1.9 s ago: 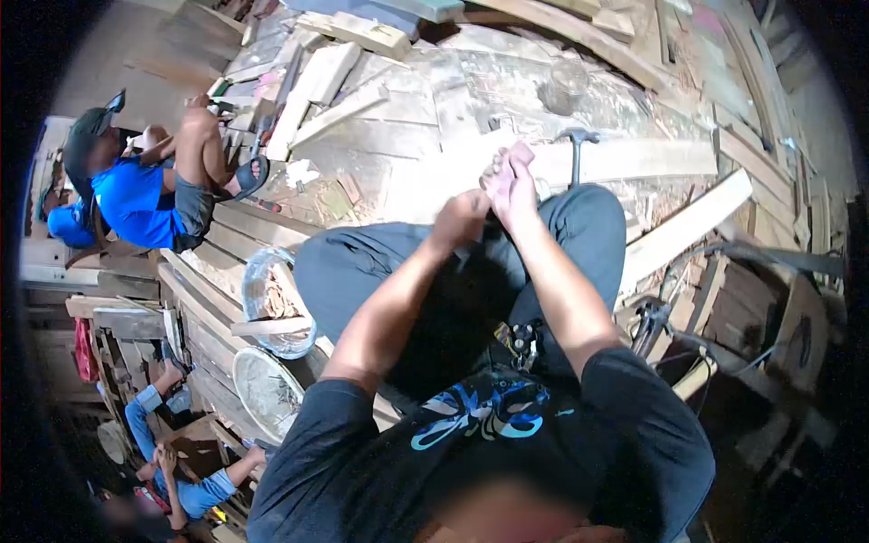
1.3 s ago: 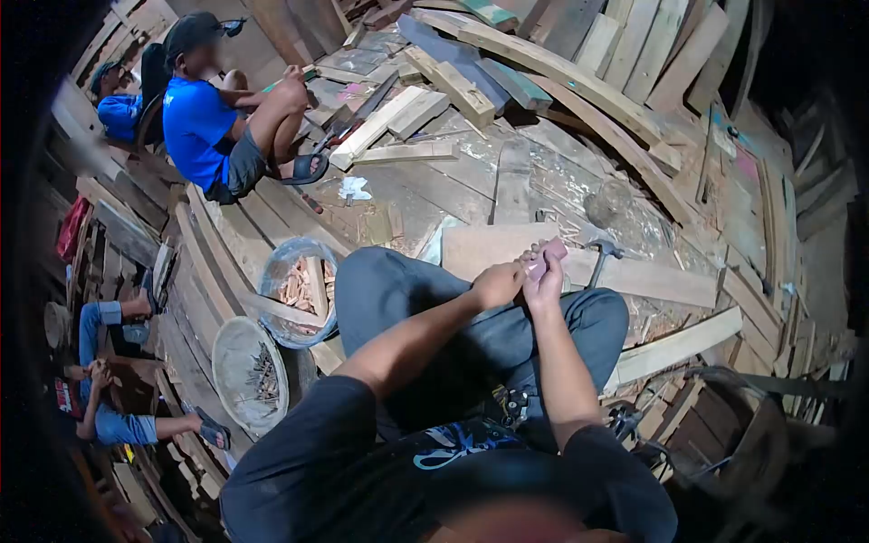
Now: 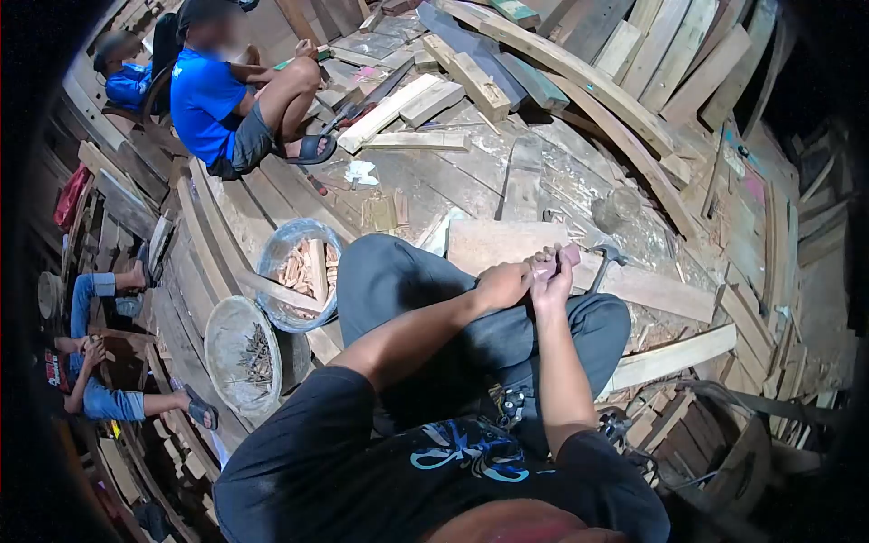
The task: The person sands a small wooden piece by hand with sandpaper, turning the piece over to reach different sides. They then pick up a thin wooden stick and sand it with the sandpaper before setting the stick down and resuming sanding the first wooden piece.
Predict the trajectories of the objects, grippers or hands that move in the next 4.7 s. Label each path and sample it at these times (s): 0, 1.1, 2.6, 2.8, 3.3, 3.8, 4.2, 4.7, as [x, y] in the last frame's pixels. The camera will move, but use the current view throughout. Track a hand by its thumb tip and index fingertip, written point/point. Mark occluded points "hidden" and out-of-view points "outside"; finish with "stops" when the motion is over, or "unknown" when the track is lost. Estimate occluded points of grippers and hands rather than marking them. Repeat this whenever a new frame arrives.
left hand: [530, 276]/[524, 277] [536, 262]/[528, 270] [530, 273]/[517, 278] [538, 267]/[525, 263] [532, 275]/[522, 276] [490, 227]/[493, 237] stops
right hand: [561, 251]/[557, 245] [566, 243]/[559, 237] [573, 249]/[566, 242] [568, 248]/[562, 242] [547, 262]/[552, 250] stops

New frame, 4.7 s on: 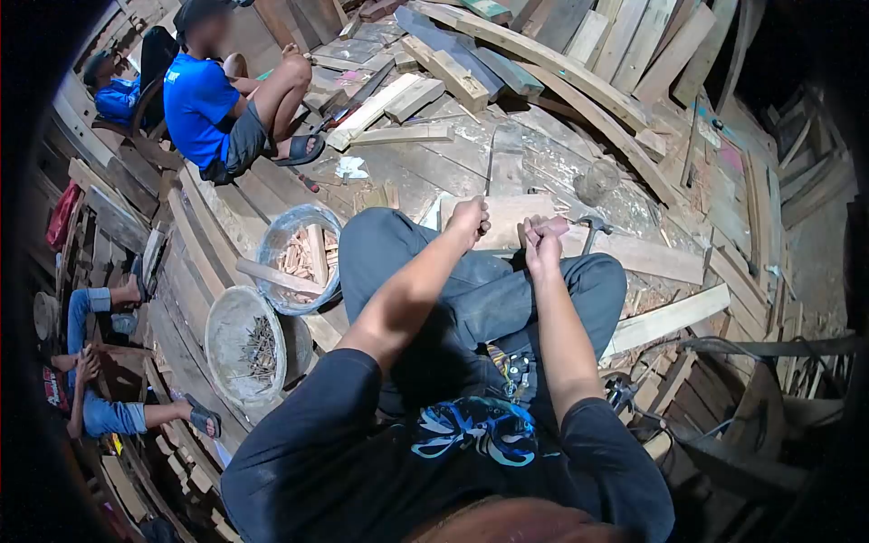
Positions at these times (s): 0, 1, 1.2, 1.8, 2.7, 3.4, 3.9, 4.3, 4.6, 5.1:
folded reddish sandpaper: [551, 228] [551, 227] [550, 228] [546, 226] [545, 223] [549, 210] [549, 214] [551, 215] [554, 217] [545, 218]
small wooden peg: hidden hidden hidden hidden [499, 167] [531, 229] [529, 227] [531, 230] [532, 232] [524, 233]
left hand: [482, 196]/[484, 206] [482, 197]/[487, 209] [483, 197]/[489, 208] [469, 186]/[477, 193] [496, 173]/[507, 182] [528, 233]/[521, 234] stops
right hand: [535, 229]/[540, 217] [534, 230]/[540, 216] [534, 229]/[538, 218] [532, 227]/[536, 218] [537, 221]/[538, 211] [553, 204]/[543, 197] [545, 207]/[541, 202] [545, 208]/[542, 204] [546, 209]/[544, 206] [534, 226]/[536, 211]

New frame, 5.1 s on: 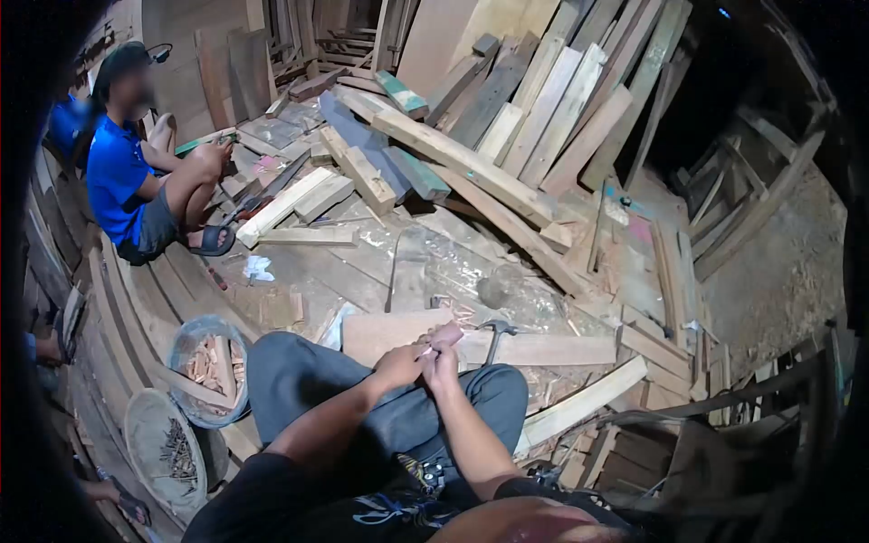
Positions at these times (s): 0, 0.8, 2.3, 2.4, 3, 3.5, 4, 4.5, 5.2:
left hand: [425, 358]/[426, 352] [422, 362]/[416, 367] [419, 370]/[413, 372] [419, 370]/[413, 371] [422, 368]/[417, 369] [423, 359]/[419, 359] [425, 355]/[420, 357] [424, 358]/[419, 361] [424, 353]/[420, 353]
right hand: [434, 345]/[436, 329] [440, 341]/[438, 334] [432, 347]/[430, 346] [431, 347]/[430, 345] [429, 345]/[427, 340] [442, 335]/[438, 328] stops

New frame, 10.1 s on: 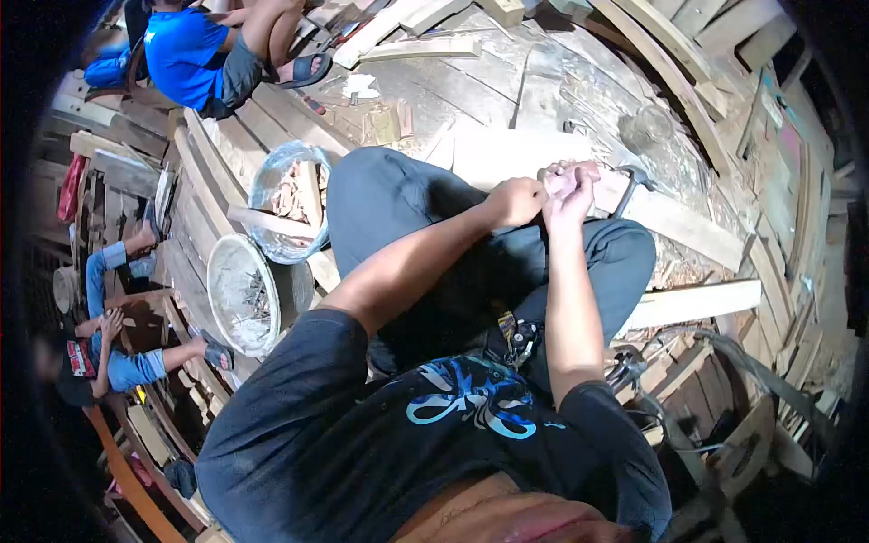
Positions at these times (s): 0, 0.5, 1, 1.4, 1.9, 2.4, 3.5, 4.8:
folded reddish sandpaper: [574, 176] [576, 177] [583, 178] [623, 220] [561, 307] [548, 388] [558, 271] [542, 212]
small wooden peg: [551, 189] [553, 189] [556, 193] [548, 226] [519, 308] [498, 353] [506, 291] [514, 219]
left hand: [542, 192]/[537, 197] [544, 196]/[538, 198] [549, 199]/[543, 199] [543, 237]/[531, 233] [505, 312]/[495, 302] [470, 374]/[477, 355] [498, 306]/[503, 276] [500, 250]/[513, 222]
right hand: [580, 166]/[572, 162] [580, 168]/[574, 162] [580, 168]/[575, 165] [612, 215]/[609, 205] [517, 314]/[535, 291] [495, 374]/[519, 360] [573, 266]/[549, 240] [537, 208]/[524, 199]

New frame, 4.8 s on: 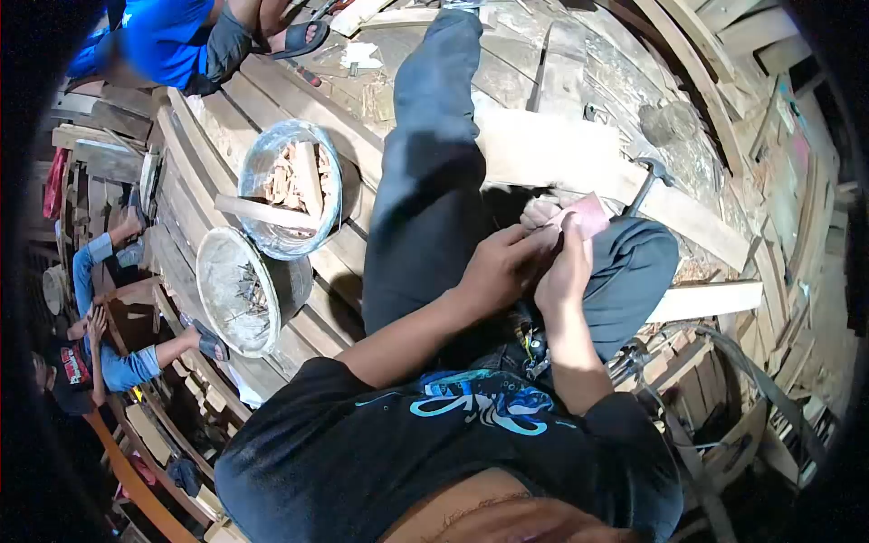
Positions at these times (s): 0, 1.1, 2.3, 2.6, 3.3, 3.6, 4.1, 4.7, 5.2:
folded reddish sandpaper: [582, 219] [582, 210] [582, 210] [595, 209] [594, 208] [606, 212] [600, 215] [599, 220] [595, 214]
small wooden peg: [554, 225] [556, 220] [546, 231] [558, 231] [561, 228] [568, 232] [558, 239] stops
right hand: [579, 215]/[562, 202] [580, 209]/[563, 195] [581, 209]/[566, 190] [603, 203]/[581, 186] [596, 206]/[580, 186] [610, 209]/[589, 191] [600, 212]/[584, 195] [599, 219]/[581, 200] [591, 216]/[571, 200]

